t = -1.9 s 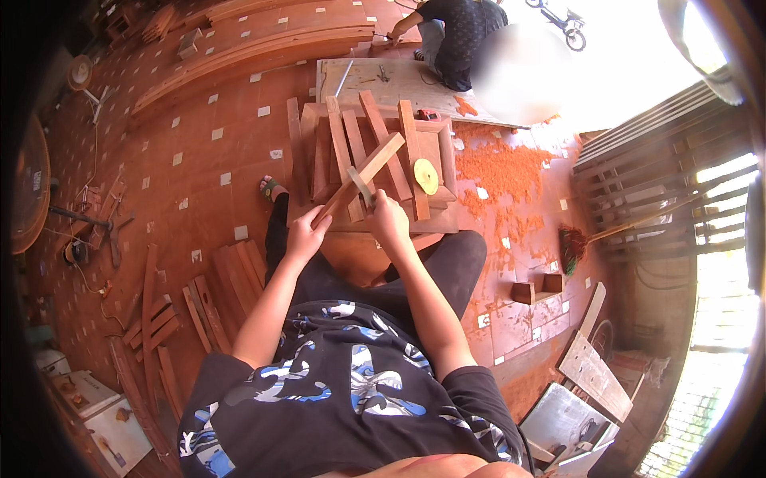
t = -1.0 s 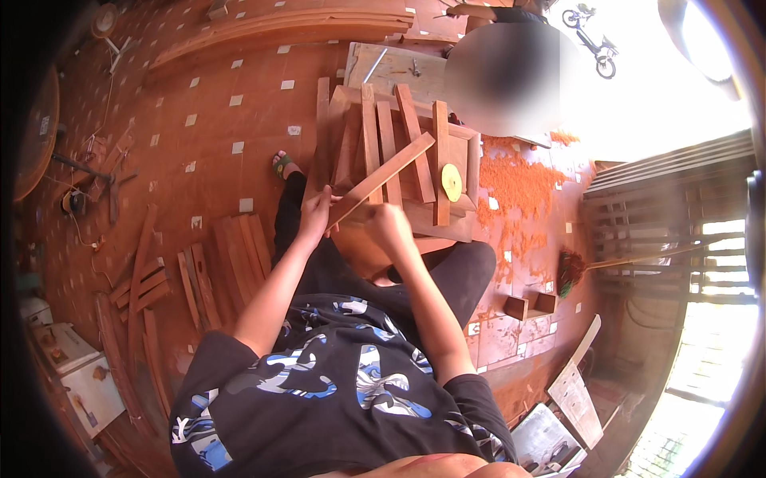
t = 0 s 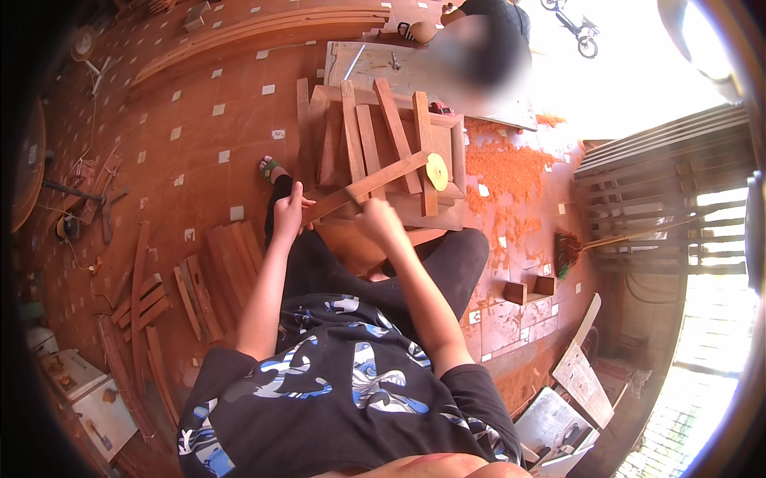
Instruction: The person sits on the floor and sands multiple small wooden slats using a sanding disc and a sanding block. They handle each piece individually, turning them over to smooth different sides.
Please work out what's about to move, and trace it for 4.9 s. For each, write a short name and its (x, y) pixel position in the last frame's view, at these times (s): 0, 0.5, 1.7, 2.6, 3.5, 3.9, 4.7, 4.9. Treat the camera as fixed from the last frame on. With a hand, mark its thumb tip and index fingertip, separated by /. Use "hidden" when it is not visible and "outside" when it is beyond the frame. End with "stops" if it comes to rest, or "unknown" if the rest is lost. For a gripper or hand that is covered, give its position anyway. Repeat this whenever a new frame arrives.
flat metal scraper blade: (353, 198) (318, 202) (432, 170) (368, 184) (304, 222) (344, 207) (369, 182) (314, 210)
left hand: (299, 182)/(313, 206) (293, 184)/(310, 207) (300, 184)/(312, 206) (286, 187)/(312, 203) (299, 190)/(331, 212) (286, 182)/(333, 204) (293, 181)/(329, 204) (290, 181)/(325, 202)
right hand: (358, 213)/(360, 215) (336, 226)/(340, 223) (423, 194)/(427, 198) (363, 197)/(381, 204) (318, 235)/(327, 239) (341, 217)/(348, 221) (368, 209)/(375, 210) (326, 224)/(336, 224)

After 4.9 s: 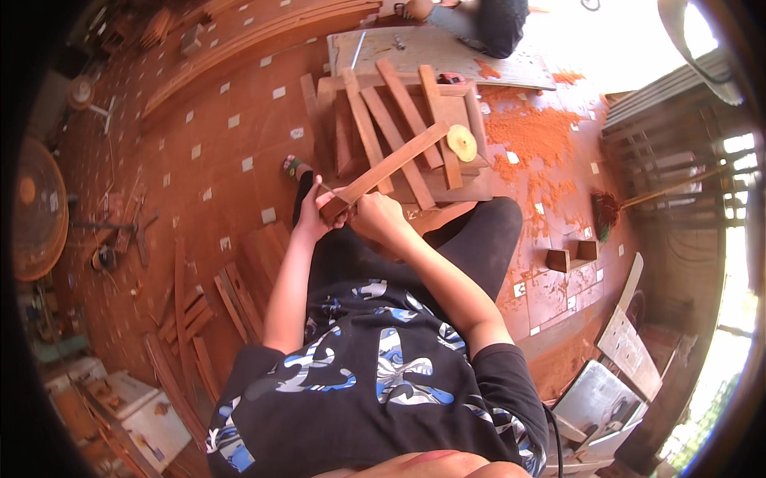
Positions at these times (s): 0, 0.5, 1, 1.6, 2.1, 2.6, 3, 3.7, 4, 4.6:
wooden slat: (385, 168) (406, 159) (415, 145) (399, 157) (390, 153) (385, 161) stops
flat metal scraper blade: (339, 198) (431, 157) (422, 159) (418, 154) (377, 158) (389, 152) (401, 157) (412, 154) (343, 194) (402, 148)
left hand: (312, 174)/(350, 190) (359, 182)/(352, 186) (406, 149)/(396, 143) (371, 197)/(364, 176) (372, 195)/(362, 175) (358, 204)/(342, 199) (353, 204)/(339, 196) (356, 202)/(344, 193) (358, 205)/(346, 197) (356, 206)/(350, 204)
right hand: (353, 210)/(364, 209) (431, 171)/(431, 173) (424, 175)/(424, 176) (416, 173)/(423, 164) (399, 182)/(395, 170) (402, 179)/(399, 161) (406, 173)/(406, 174) (416, 179)/(418, 177) (371, 207)/(376, 202) (396, 171)/(395, 169)

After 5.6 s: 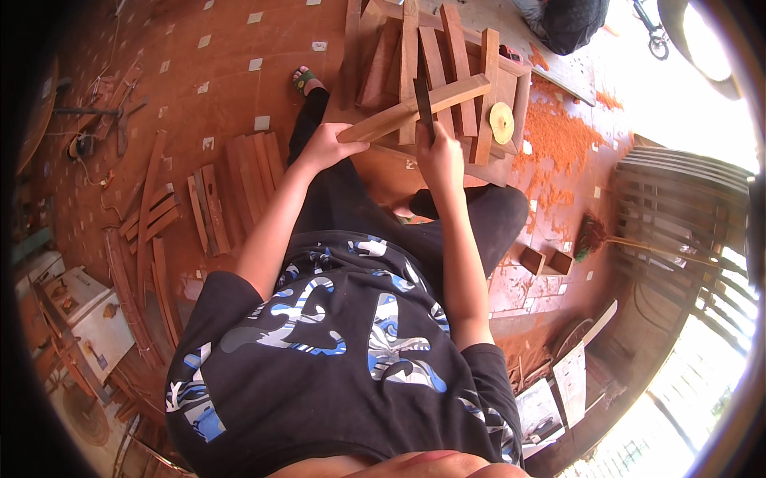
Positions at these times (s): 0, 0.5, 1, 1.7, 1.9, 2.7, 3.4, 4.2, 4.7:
wooden slat: (413, 110) (413, 110) (416, 108) (415, 109) (415, 108) (411, 101) (409, 103) (405, 103) (393, 83)
flat metal scraper blade: (424, 108) (468, 108) (392, 116) (372, 133) (454, 108) (442, 107) (460, 112) (468, 108) (403, 113)
left hand: (367, 146)/(362, 135) (367, 145)/(362, 135) (367, 145)/(362, 133) (365, 145)/(360, 135) (364, 148)/(362, 135) (357, 142)/(355, 136) (358, 146)/(359, 128) (355, 135)/(350, 118) (350, 128)/(340, 114)
right hand: (426, 125)/(431, 134) (446, 120)/(443, 123) (394, 144)/(401, 141) (382, 150)/(387, 147) (444, 132)/(448, 135) (431, 135)/(438, 136) (443, 133)/(451, 134) (456, 127)/(463, 135) (413, 135)/(420, 142)

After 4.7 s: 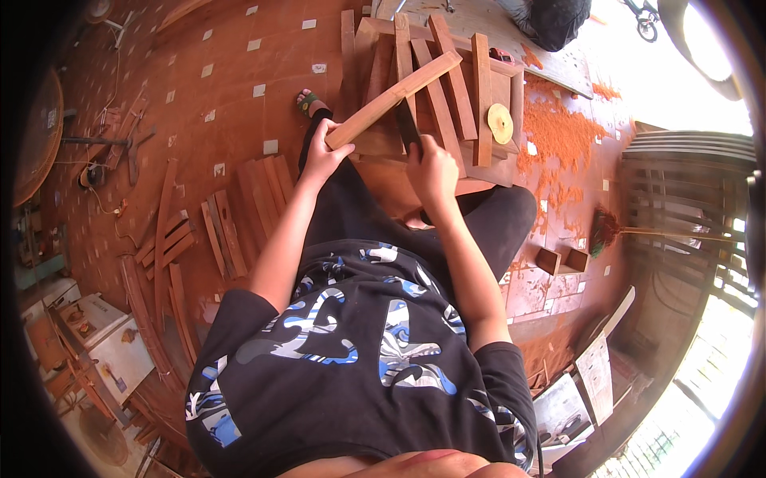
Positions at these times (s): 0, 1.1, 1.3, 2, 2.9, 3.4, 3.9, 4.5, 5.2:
wooden slat: (394, 97) (411, 119) stops
flat metal scraper blade: (406, 124) (409, 121) (435, 114) (423, 120) (450, 117) (384, 133) (443, 115) (451, 114) (439, 114)
left hand: (356, 143)/(345, 130) (357, 158)/(345, 146) (356, 158)/(344, 146) (358, 156)/(351, 138) (354, 156)/(351, 138) (351, 157)/(349, 138) (350, 157)/(347, 136) (359, 150)/(346, 140) (358, 144)/(343, 141)
right hand: (416, 145)/(424, 151) (418, 144)/(424, 139) (435, 139)/(443, 135) (429, 143)/(434, 143) (447, 144)/(453, 140) (398, 160)/(399, 148) (438, 147)/(441, 139) (445, 138)/(448, 133) (431, 134)/(433, 130)

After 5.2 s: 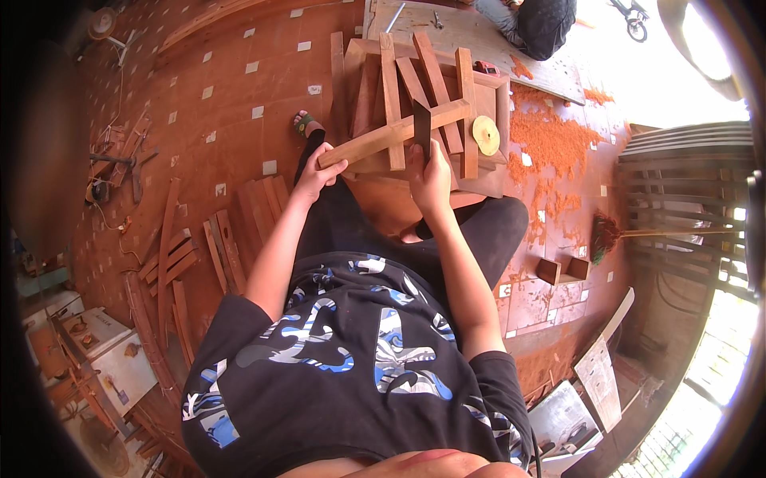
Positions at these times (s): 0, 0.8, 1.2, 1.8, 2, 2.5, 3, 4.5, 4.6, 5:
flat metal scraper blade: (421, 128) (422, 127) (423, 130) (394, 142) (416, 135) (403, 144) (424, 131) (413, 147) stops
left hand: (347, 162)/(333, 159) (348, 157)/(333, 160) (348, 156)/(333, 159) (346, 155)/(335, 160) (345, 154)/(334, 162) (340, 153)/(331, 163) (350, 160)/(330, 163) (356, 176)/(335, 174) stops
right hand: (415, 148)/(417, 144) (416, 147)/(415, 139) (421, 145)/(423, 147) (398, 158)/(400, 157) (410, 154)/(413, 154) (404, 165)/(407, 160) (417, 149)/(419, 143) (415, 170)/(418, 170) stops

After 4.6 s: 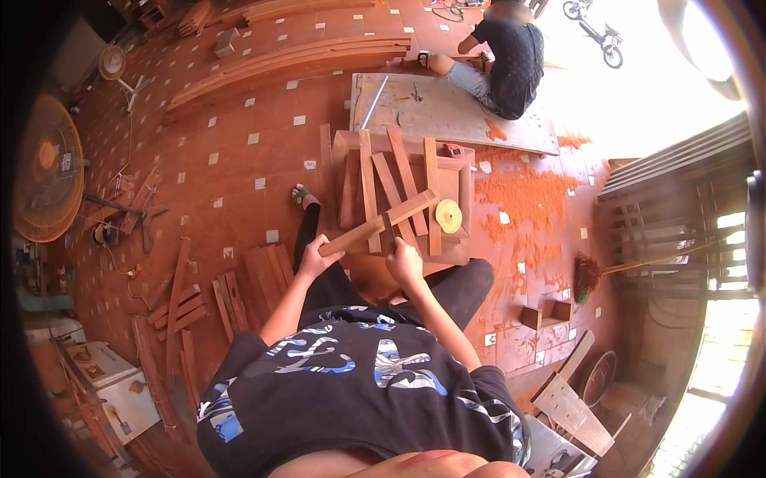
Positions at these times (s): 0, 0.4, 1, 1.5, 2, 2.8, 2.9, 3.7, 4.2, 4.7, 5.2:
wooden slat: (378, 223) (380, 222) (388, 216) (389, 215) (389, 215) (389, 214) (387, 216) (393, 217) (396, 216) (399, 217) (396, 211)
flat metal scraper blade: (389, 229) (393, 225) (391, 231) (397, 224) (389, 236) (383, 218) (381, 220) (382, 232) (408, 200) (418, 208) (409, 223)
wooden slat: (369, 188) (369, 188) (369, 188) (369, 188) (369, 188) (369, 188) (369, 188) (349, 192) stops
left hand: (345, 254)/(329, 251) (346, 251)/(331, 245) (359, 244)/(353, 234) (359, 246)/(355, 237) (359, 249)/(357, 238) (358, 248)/(350, 238) (357, 247)/(351, 237) (360, 245)/(350, 237) (363, 243)/(354, 234) stops
right hand: (392, 247)/(394, 246) (394, 247)/(396, 250) (391, 247)/(394, 247) (394, 236)/(396, 225) (392, 241)/(392, 238) (386, 239)/(393, 229) (386, 243)/(393, 234) (393, 248)/(394, 243) (410, 221)/(417, 219) (420, 226)/(421, 229) (402, 244)/(419, 235)

